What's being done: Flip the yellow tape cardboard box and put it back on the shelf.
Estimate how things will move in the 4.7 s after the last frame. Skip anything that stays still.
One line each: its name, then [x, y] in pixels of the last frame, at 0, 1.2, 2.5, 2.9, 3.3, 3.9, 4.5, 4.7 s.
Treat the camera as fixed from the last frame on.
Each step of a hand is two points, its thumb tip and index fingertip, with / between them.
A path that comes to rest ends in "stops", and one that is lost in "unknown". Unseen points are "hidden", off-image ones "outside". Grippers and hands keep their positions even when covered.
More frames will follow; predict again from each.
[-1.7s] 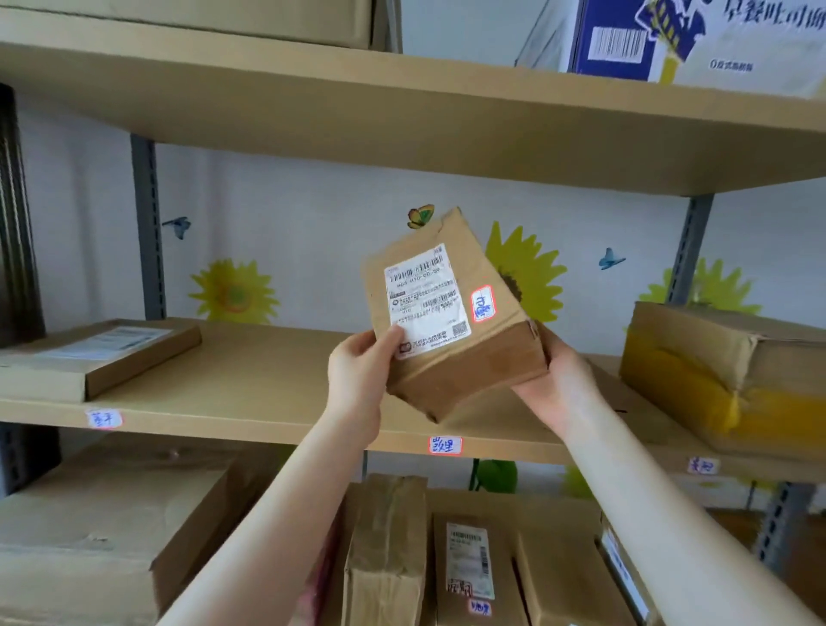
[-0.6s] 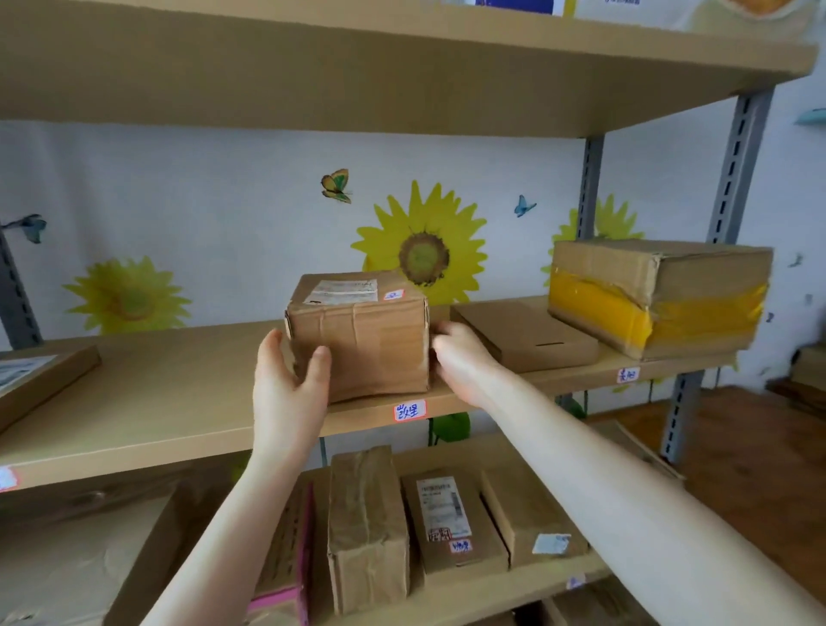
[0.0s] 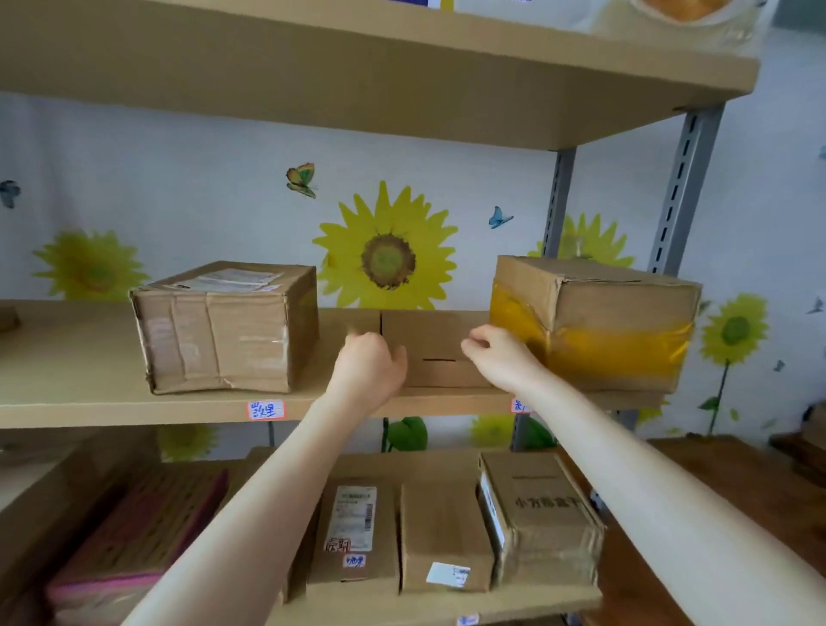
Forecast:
flat brown mailer box: [436, 348] [418, 295] outside outside outside outside hidden hidden
left hand: [401, 340]/[384, 372] [386, 343]/[351, 311] outside outside outside outside outside [652, 529]/[634, 517]
right hand: [462, 336]/[465, 328] [471, 309]/[461, 308] unknown

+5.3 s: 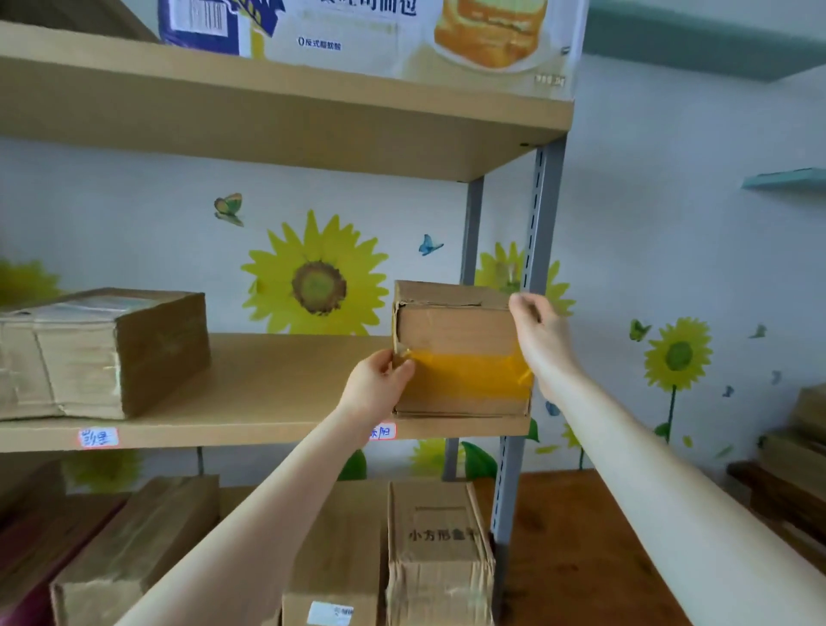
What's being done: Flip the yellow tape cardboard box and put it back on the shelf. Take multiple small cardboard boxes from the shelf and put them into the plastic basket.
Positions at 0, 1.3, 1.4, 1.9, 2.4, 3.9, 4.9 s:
cardboard box with yellow tape: [462, 351] [436, 293] [438, 295] [462, 308] [467, 345] stops
cardboard box with printed Chinese characters: [439, 552] [439, 552] [439, 552] [439, 552] [439, 552] [434, 549] [459, 533]
left hand: [410, 358]/[404, 352] [407, 355]/[350, 305] [395, 338]/[343, 309] [423, 357]/[384, 317] [410, 377]/[396, 326] [412, 555]/[389, 525] [284, 580]/[283, 601]
right hand: [514, 291]/[513, 289] [527, 327]/[503, 328] [530, 346]/[517, 328] [541, 349]/[522, 350] [527, 356]/[522, 369] [481, 544]/[455, 539] [366, 573]/[376, 554]

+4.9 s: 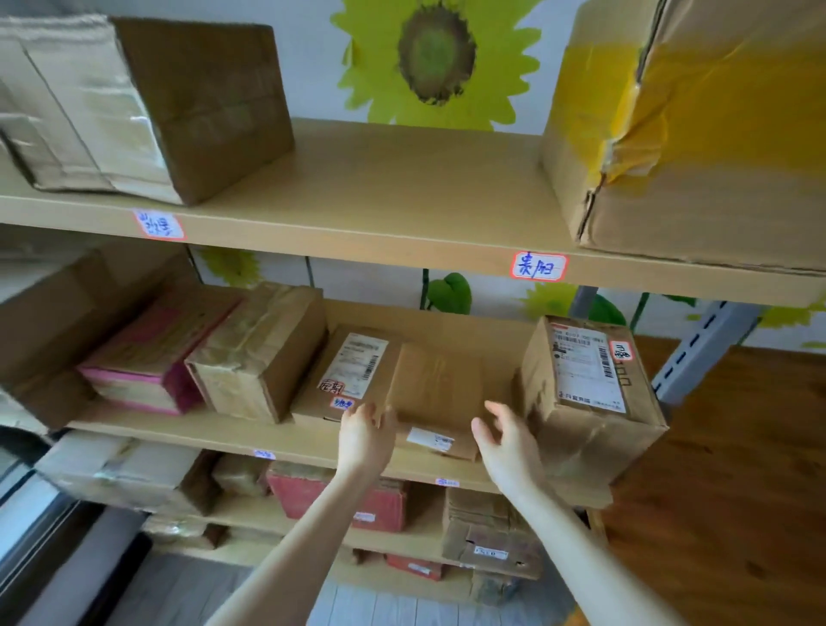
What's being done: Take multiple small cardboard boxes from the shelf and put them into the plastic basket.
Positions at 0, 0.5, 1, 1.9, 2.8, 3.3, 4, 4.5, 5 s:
small brown box with white end sticker: [436, 400] [410, 354] [406, 367] outside outside outside outside stops
left hand: [385, 403]/[384, 419] [396, 363]/[404, 363] [397, 381]/[392, 359] outside outside outside outside [195, 573]/[198, 591] [287, 421]/[271, 410]
right hand: [471, 417]/[483, 399] [460, 401]/[456, 392] [474, 381]/[435, 383] outside outside outside outside [314, 569]/[329, 553] [386, 409]/[404, 406]

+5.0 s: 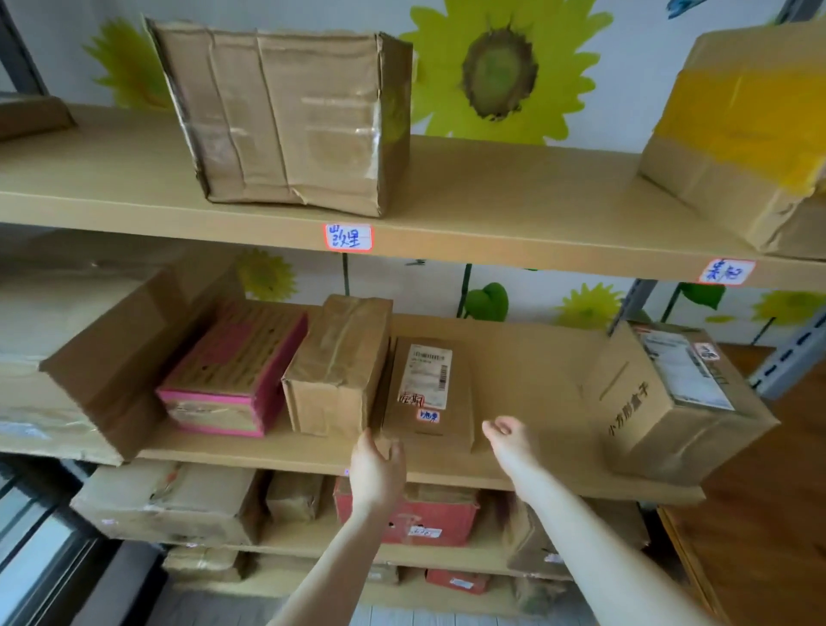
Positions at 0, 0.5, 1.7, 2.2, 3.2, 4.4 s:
flat brown box with shipping label: [429, 391] [445, 371] outside outside outside outside
brown box wrapped in clear tape: [338, 363] [338, 363] hidden hidden hidden [354, 354]
left hand: [396, 436]/[368, 426] [403, 423]/[403, 416] outside outside outside [311, 362]/[321, 370]
right hand: [485, 419]/[494, 415] [484, 418]/[493, 398] outside outside outside [389, 352]/[404, 349]

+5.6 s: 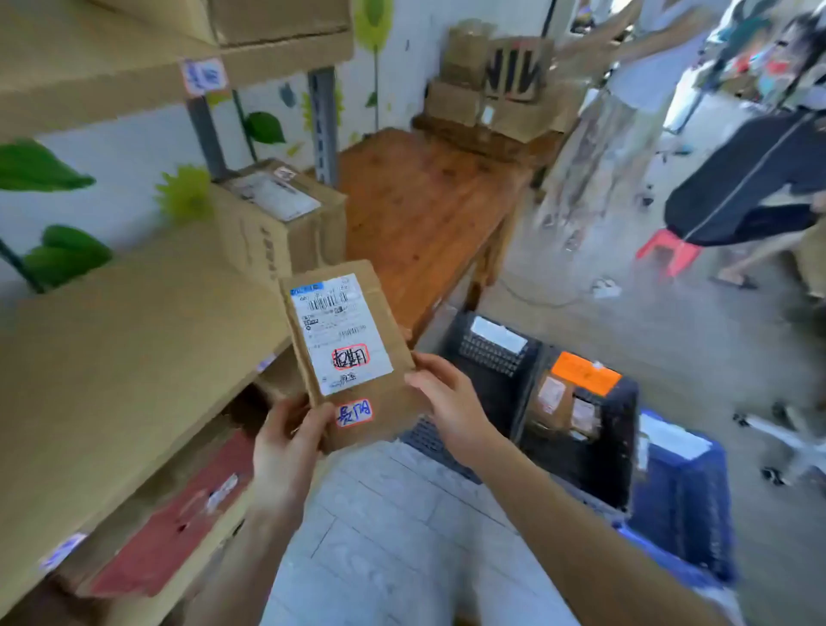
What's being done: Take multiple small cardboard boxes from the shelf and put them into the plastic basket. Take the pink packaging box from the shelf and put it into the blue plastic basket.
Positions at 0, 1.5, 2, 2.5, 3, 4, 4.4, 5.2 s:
brown box wrapped in clear tape: [351, 351] [699, 484] [670, 475] stops
left hand: [326, 405]/[324, 399] [689, 492]/[682, 495] [668, 495]/[662, 499] [676, 395]/[670, 401] [566, 334]/[585, 344] outside outside outside
right hand: [403, 378]/[395, 365] [713, 516]/[706, 510] [680, 512]/[680, 509] [706, 407]/[702, 411] [602, 298]/[604, 302] outside outside outside

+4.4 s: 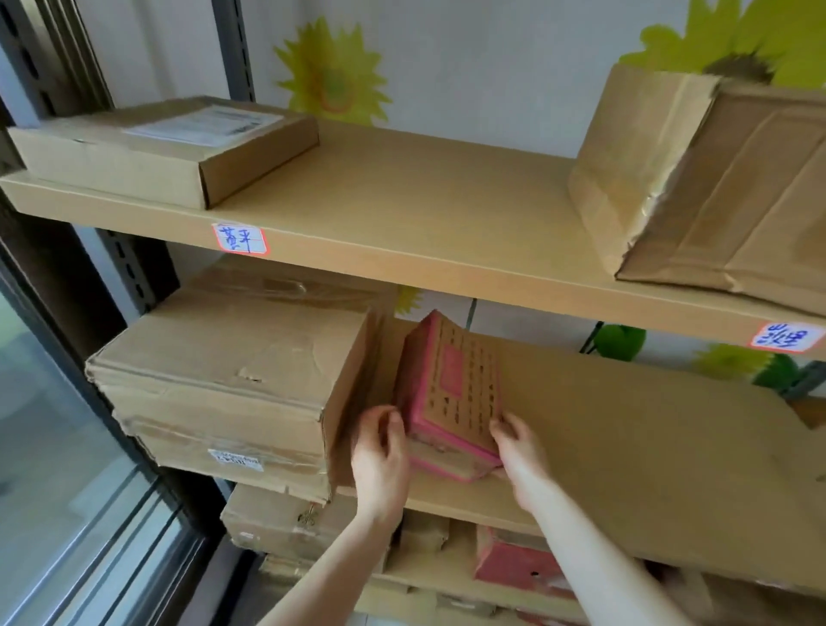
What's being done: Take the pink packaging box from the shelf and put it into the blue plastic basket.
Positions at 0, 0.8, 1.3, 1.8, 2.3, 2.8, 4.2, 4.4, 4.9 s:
pink packaging box: [449, 394] [506, 416] outside hidden hidden hidden outside hidden hidden
left hand: [390, 416]/[392, 410] [490, 453]/[458, 423] outside/[651, 611] unknown
right hand: [491, 420]/[497, 408] [552, 469]/[554, 436] outside unknown

